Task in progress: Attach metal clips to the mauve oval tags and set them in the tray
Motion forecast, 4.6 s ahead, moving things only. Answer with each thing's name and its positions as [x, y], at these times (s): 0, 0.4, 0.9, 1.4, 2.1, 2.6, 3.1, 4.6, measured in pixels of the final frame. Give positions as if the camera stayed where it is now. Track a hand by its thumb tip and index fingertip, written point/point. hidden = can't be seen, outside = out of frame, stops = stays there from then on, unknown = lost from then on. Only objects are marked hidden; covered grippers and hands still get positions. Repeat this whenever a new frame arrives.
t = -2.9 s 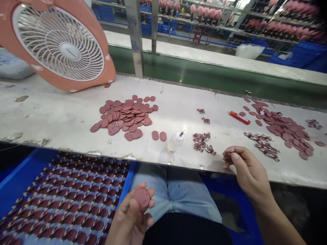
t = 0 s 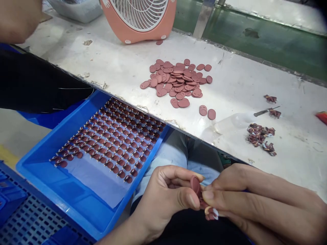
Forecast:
mauve oval tag: [195, 186] [191, 181] [183, 176] [174, 149] [76, 164] [81, 162] [82, 161] [73, 155]
small metal clip: [210, 212] [202, 198] [192, 189] [165, 160] [63, 171] [72, 163] [74, 162] [66, 152]
left hand: [202, 199]/[200, 183] [190, 185]/[199, 180] [179, 174]/[193, 171] [179, 168]/[170, 165] [80, 163]/[77, 165] [83, 161]/[78, 161] [84, 160]/[78, 160] [154, 112]/[157, 106]
right hand: [216, 209]/[205, 205] [211, 212]/[202, 182] [202, 188]/[192, 181] [183, 164]/[178, 159] [186, 173]/[182, 171] [187, 171]/[182, 170] [188, 170]/[184, 168] [234, 137]/[263, 117]

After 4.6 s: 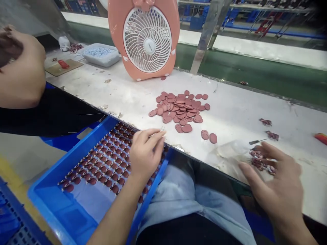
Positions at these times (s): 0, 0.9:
mauve oval tag: [187, 128] [207, 183]
clear glue bottle with needle tip: [231, 149] [235, 169]
left hand: [163, 139]/[165, 133] [216, 195]/[208, 180]
right hand: [238, 162]/[261, 143] [211, 175]/[215, 165]

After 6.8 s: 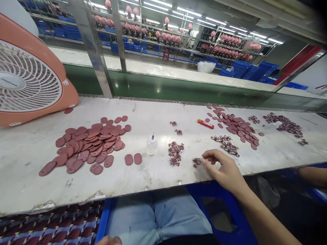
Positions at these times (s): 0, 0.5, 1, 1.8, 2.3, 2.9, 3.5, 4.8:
small metal clip: [197, 162] [198, 164] [198, 175] outside outside outside outside outside
right hand: [199, 161]/[200, 159] [198, 164]/[196, 161] [198, 176]/[192, 173] outside outside outside outside outside

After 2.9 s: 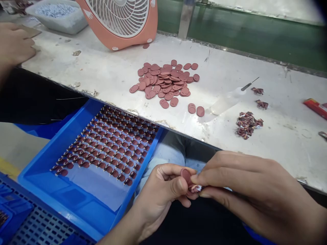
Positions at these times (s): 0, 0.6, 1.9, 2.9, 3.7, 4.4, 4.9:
mauve oval tag: [186, 178] [182, 179] [171, 173] [107, 161] [92, 170] hidden hidden
small metal clip: [196, 188] [192, 195] [177, 182] [95, 171] [84, 172] hidden hidden
left hand: [189, 180]/[194, 180] [186, 183]/[191, 180] [162, 170]/[183, 169] [102, 166]/[103, 166] [90, 171]/[84, 170] [101, 147]/[97, 141] [194, 108]/[192, 106]
right hand: [204, 189]/[195, 192] [201, 196]/[187, 193] [187, 183]/[175, 179] [174, 180]/[167, 179] [185, 168]/[180, 167] unknown

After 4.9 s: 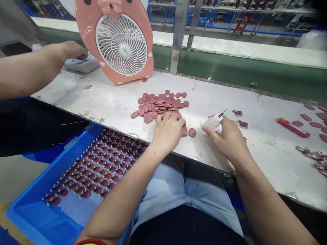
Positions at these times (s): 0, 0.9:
clear glue bottle with needle tip: [212, 124] [204, 187]
mauve oval tag: [184, 131] [175, 205]
left hand: [187, 131]/[185, 129] [164, 204]/[185, 202]
right hand: [205, 127]/[210, 120] [207, 178]/[196, 171]

